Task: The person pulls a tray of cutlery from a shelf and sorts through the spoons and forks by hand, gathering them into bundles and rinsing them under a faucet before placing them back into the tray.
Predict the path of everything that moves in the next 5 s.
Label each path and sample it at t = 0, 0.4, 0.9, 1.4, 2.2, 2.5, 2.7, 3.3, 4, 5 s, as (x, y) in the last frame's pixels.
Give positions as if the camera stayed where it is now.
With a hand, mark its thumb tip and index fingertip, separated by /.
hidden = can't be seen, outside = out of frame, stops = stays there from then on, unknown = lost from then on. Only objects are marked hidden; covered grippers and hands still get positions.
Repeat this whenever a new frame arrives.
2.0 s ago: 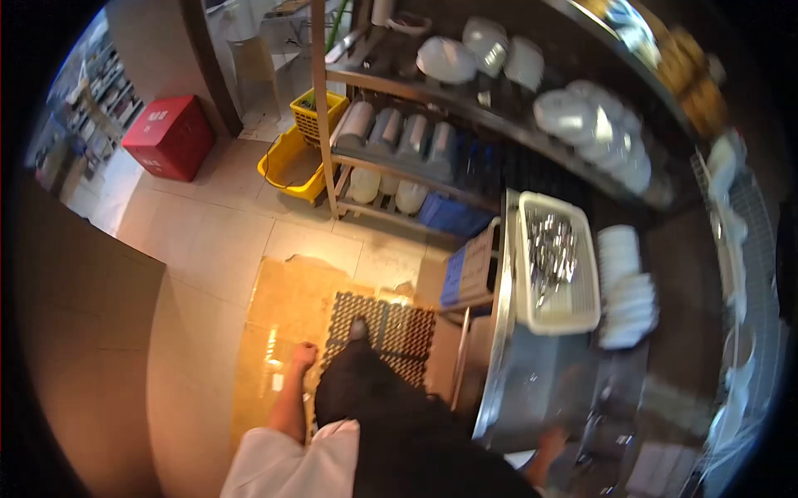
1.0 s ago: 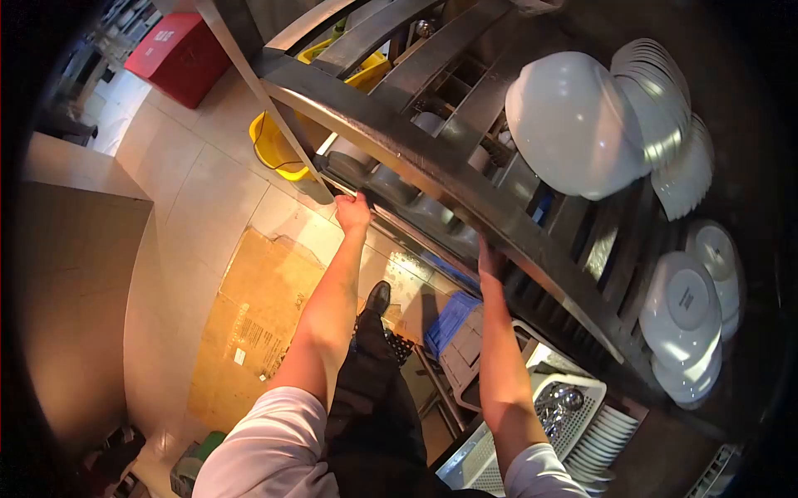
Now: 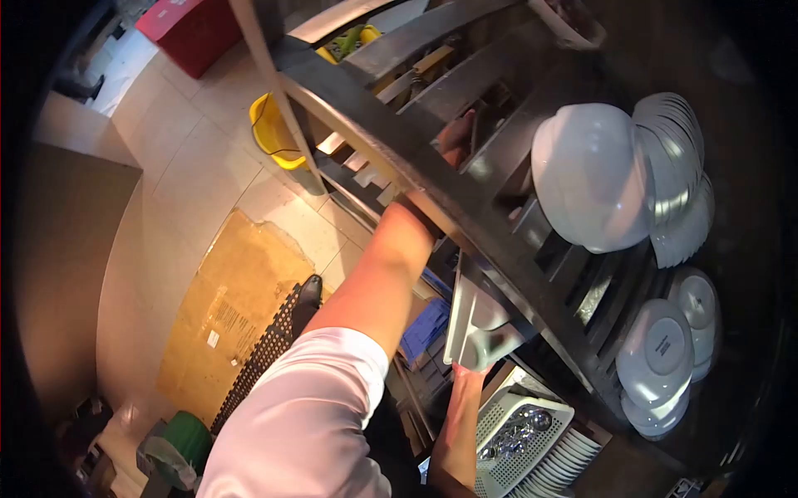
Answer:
gray four-compartment cutlery tray: (489, 311) (502, 321) hidden hidden hidden hidden hidden hidden hidden hidden
yellowish perforated cutlery caddy: (455, 112) (458, 150) (412, 226) (393, 242) (398, 232) (401, 218) (410, 212) (435, 254) stops
white plastic basket of cutlery: (514, 438) (514, 438) (514, 438) (514, 438) (514, 438) (514, 438) (497, 444) stops
steel serving spoon: hidden hidden hidden hidden hidden hidden hidden (505, 466) (470, 418) hidden
left hand: (469, 108)/(477, 102) (444, 160)/(453, 153) (384, 241)/(383, 248) (364, 263)/(369, 265) (381, 228)/(384, 226) (351, 235)/(357, 234) (376, 217)/(384, 219) (509, 452)/(511, 447) (471, 418)/(503, 415) (395, 113)/(381, 110)
right hand: (497, 338)/(483, 326) (521, 335)/(512, 322) (586, 315)/(578, 296) (569, 265)/(563, 258) (431, 364)/(434, 360) (488, 480)/(488, 475) (445, 481)/(446, 478) (531, 453)/(540, 452) (493, 474)/(500, 468) (473, 466)/(460, 464)

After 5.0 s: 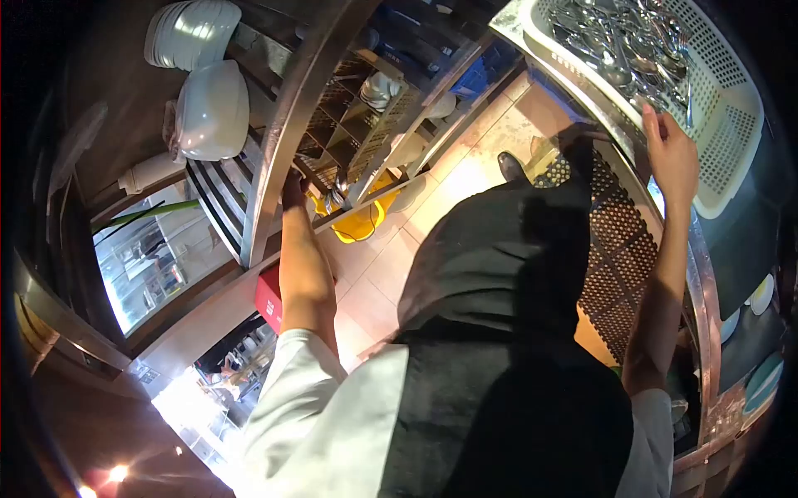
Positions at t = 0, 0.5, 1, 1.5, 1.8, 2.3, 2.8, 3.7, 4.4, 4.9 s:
steel serving spoon: hidden hidden (678, 99) (392, 108) (353, 148) (311, 170) (333, 171) hidden hidden hidden
steel cake server: hidden hidden hidden hidden hidden hidden hidden (641, 56) (649, 28) (430, 91)
left hand: (282, 161)/(290, 162) (354, 117)/(354, 109) (672, 84)/(687, 36) (373, 135)/(368, 120) (339, 143)/(334, 137) (303, 170)/(296, 176) (334, 190)/(324, 194) outside (631, 57)/(627, 25) (422, 81)/(429, 82)
right hand: (644, 108)/(653, 126) (659, 101)/(660, 117) (703, 97)/(705, 98) (677, 101)/(672, 92) (651, 110)/(645, 104) (655, 115)/(653, 111) (646, 108)/(643, 107) (654, 86)/(658, 83) (670, 80)/(671, 87) (548, 127)/(528, 72)

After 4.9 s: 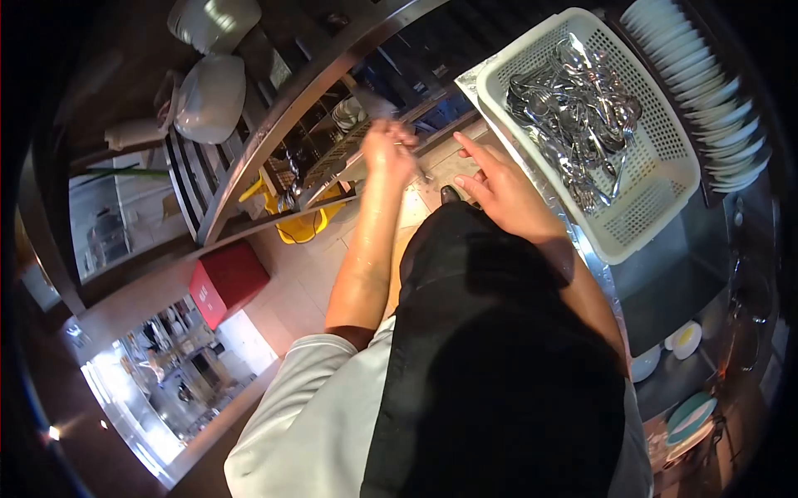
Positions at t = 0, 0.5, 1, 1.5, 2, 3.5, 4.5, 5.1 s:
bunch of steel spoons: hidden hidden hidden (580, 83) (595, 105) (607, 122) (557, 75) (576, 111)
left hand: (384, 119)/(390, 122) (310, 81)/(317, 76) (544, 111)/(533, 97) (595, 61)/(587, 50) (607, 104)/(599, 92) (605, 35)/(621, 64) (568, 48)/(552, 48) (578, 119)/(587, 102)
right hand: (466, 177)/(461, 134) (586, 188)/(582, 177) (600, 164)/(605, 173) (694, 147)/(698, 142) (630, 128)/(631, 141) (702, 139)/(703, 136) (588, 57)/(584, 51) (626, 104)/(630, 105)

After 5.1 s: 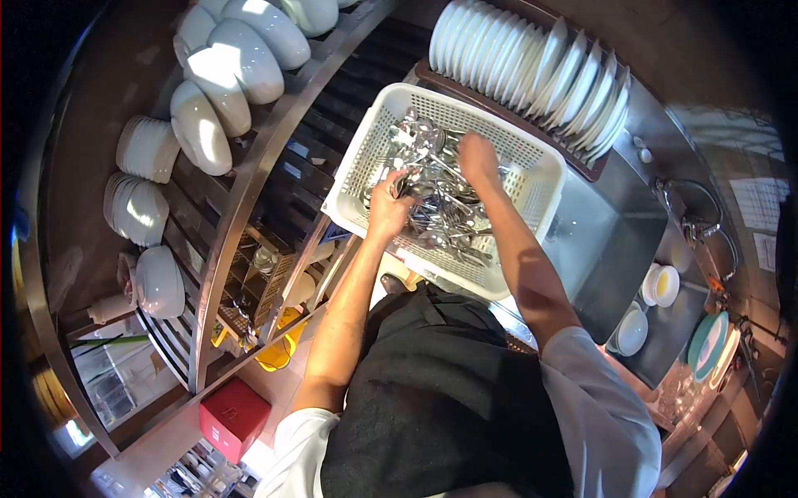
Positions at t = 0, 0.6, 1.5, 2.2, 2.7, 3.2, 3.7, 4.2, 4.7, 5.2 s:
bunch of steel spoons: (409, 193) (399, 171) (392, 147) (392, 197) (391, 200) (390, 179) (403, 172) (428, 202) (408, 207) (411, 201)
left hand: (413, 198)/(415, 179) (406, 166)/(406, 154) (402, 119)/(398, 112) (386, 161)/(379, 159) (381, 166)/(379, 170) (386, 161)/(381, 163) (415, 168)/(411, 164) (437, 164)/(441, 166) (414, 183)/(405, 164) (416, 204)/(408, 180)
right hand: (465, 145)/(470, 143) (447, 121)/(452, 124) (402, 116)/(402, 104) (451, 155)/(449, 151) (516, 190)/(516, 176) (478, 170)/(486, 173) (524, 150)/(527, 143) (473, 130)/(478, 126) (402, 131)/(391, 137) (413, 136)/(410, 132)

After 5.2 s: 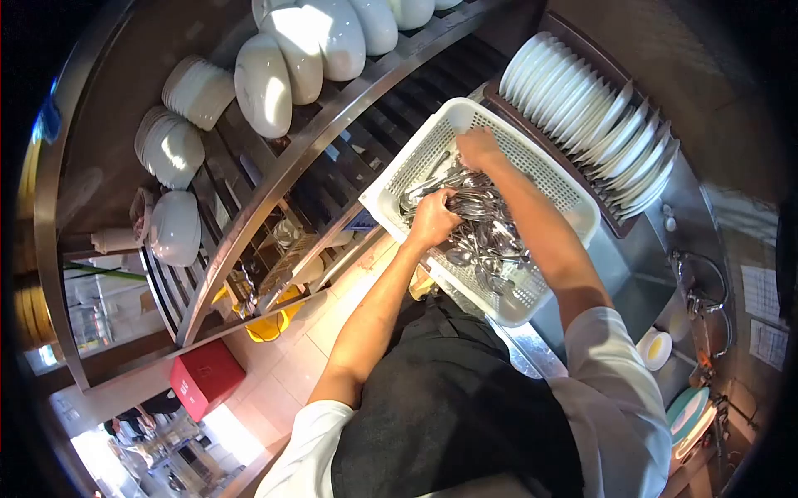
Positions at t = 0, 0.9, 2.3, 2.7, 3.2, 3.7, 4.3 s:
bunch of steel spoons: (451, 214) (455, 178) (457, 190) (455, 206) (464, 187) (440, 209) (487, 212)
left hand: (456, 218)/(453, 194) (473, 172)/(472, 168) (476, 184)/(471, 183) (461, 212)/(459, 194) (469, 169)/(472, 169) (456, 196)/(454, 191) (500, 196)/(511, 195)
right hand: (466, 152)/(463, 147) (481, 170)/(486, 160) (509, 194)/(514, 186) (549, 243)/(544, 240) (522, 211)/(525, 211) (516, 243)/(523, 241) (504, 175)/(509, 172)

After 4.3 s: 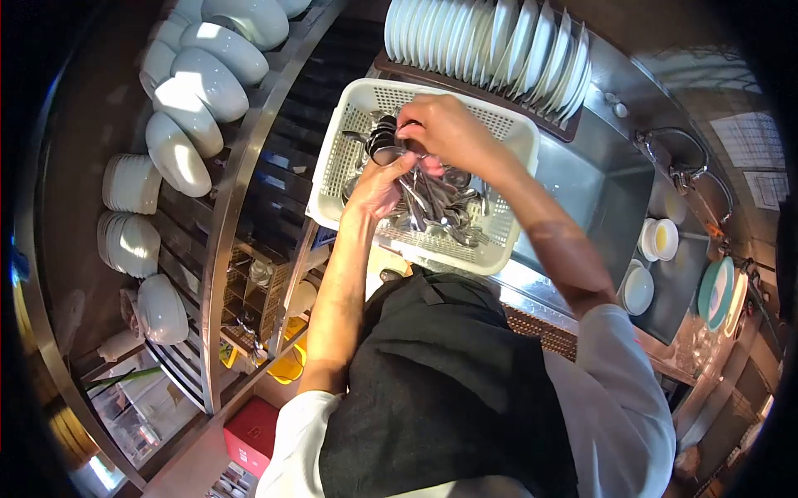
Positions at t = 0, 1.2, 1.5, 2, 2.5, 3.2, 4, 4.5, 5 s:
bunch of steel spoons: (405, 172) (327, 213) (315, 235) (341, 222) (393, 187) (308, 274) (327, 252) (373, 201) (335, 235)
left hand: (407, 151)/(426, 146) (327, 200)/(327, 189) (310, 213)/(317, 217) (334, 193)/(345, 208) (411, 167)/(412, 157) (287, 249)/(306, 257) (328, 231)/(332, 226) (388, 183)/(384, 173) (335, 218)/(349, 211)
right hand: (402, 130)/(408, 125) (337, 191)/(339, 183) (408, 202)/(425, 192) (467, 223)/(465, 202) (435, 143)/(435, 137) (482, 180)/(480, 165) (475, 187)/(469, 186) (385, 156)/(388, 144) (316, 195)/(318, 199)

